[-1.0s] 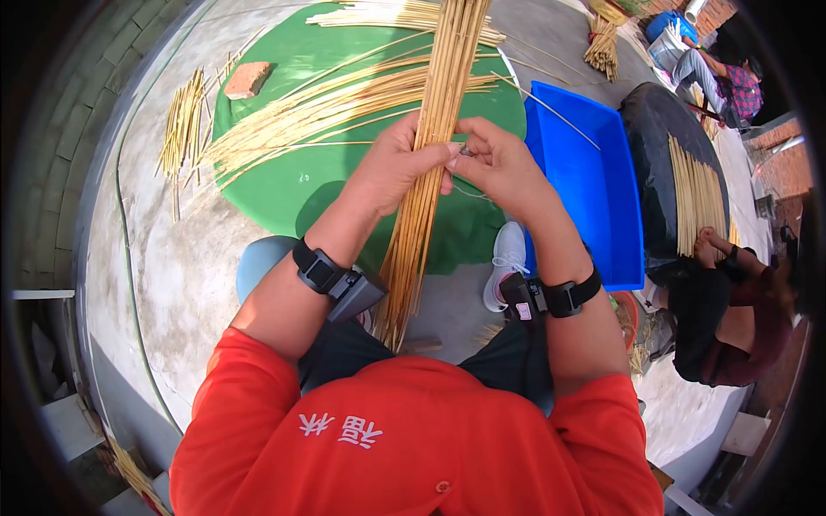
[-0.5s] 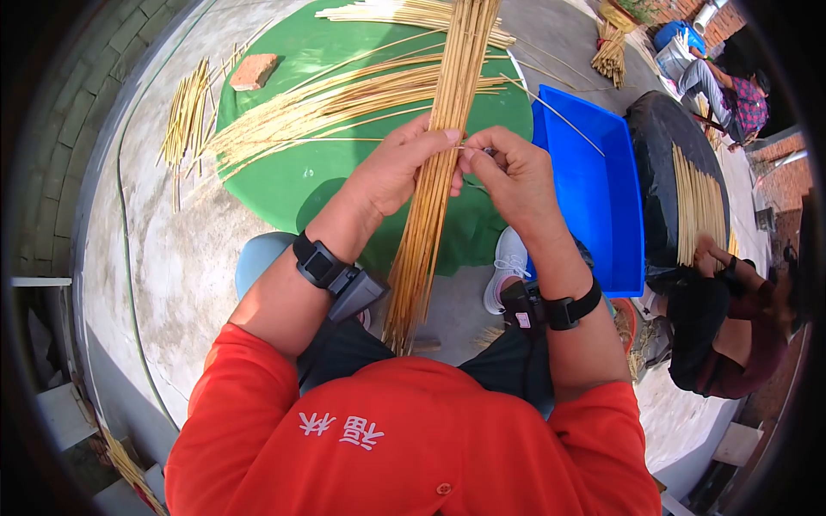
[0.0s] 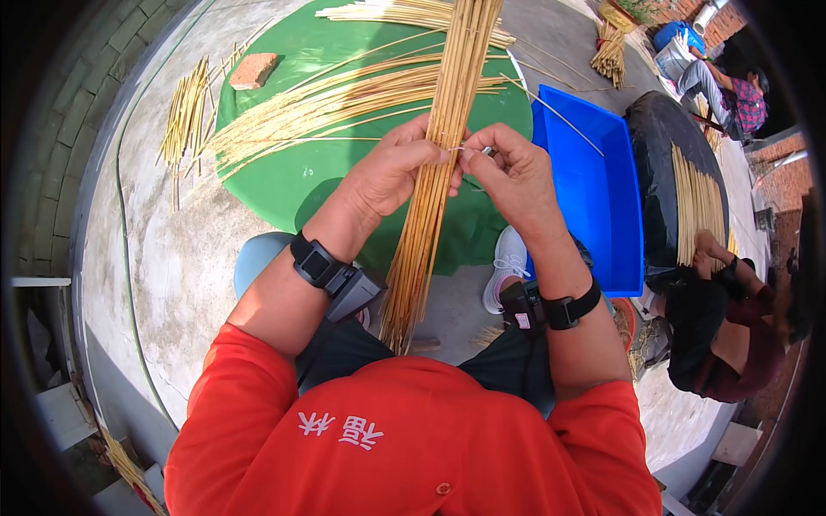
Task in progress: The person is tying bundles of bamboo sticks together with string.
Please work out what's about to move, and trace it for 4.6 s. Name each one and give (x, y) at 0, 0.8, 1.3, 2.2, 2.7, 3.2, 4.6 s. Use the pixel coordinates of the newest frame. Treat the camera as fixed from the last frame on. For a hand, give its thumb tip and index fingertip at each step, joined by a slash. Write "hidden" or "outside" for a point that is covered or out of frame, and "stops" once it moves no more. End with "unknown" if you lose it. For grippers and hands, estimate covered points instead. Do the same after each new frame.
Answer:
bundle of long bamboo sticks: (438, 161) (437, 165) (436, 165) (432, 163) (433, 163) (433, 163) (315, 151)
thin white string: (462, 148) (462, 152) (462, 154) (460, 151) (455, 151) (456, 153) (466, 105)
left hand: (448, 146)/(466, 132) (456, 152)/(466, 137) (455, 153)/(467, 138) (458, 143)/(459, 128) (445, 144)/(460, 131) (446, 150)/(459, 136) (311, 80)/(304, 73)
right hand: (469, 149)/(469, 152) (469, 153)/(468, 154) (468, 155)/(467, 156) (461, 154)/(463, 156) (462, 152)/(461, 154) (460, 155)/(459, 157) (581, 139)/(579, 145)

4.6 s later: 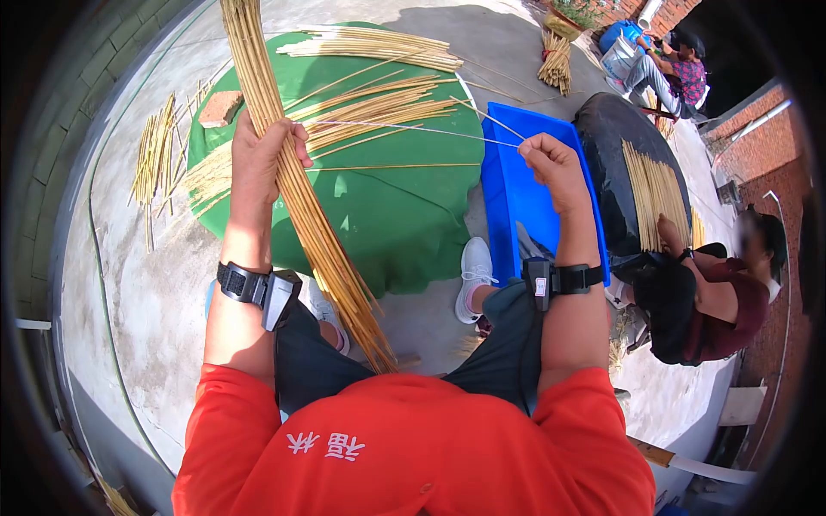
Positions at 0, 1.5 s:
bundle of long bamboo sticks: (292, 178) (372, 165)
thin white string: (419, 129) (412, 187)
left hand: (286, 115)/(280, 109) (387, 114)/(384, 85)
right hand: (524, 145)/(523, 150) (436, 127)/(436, 122)

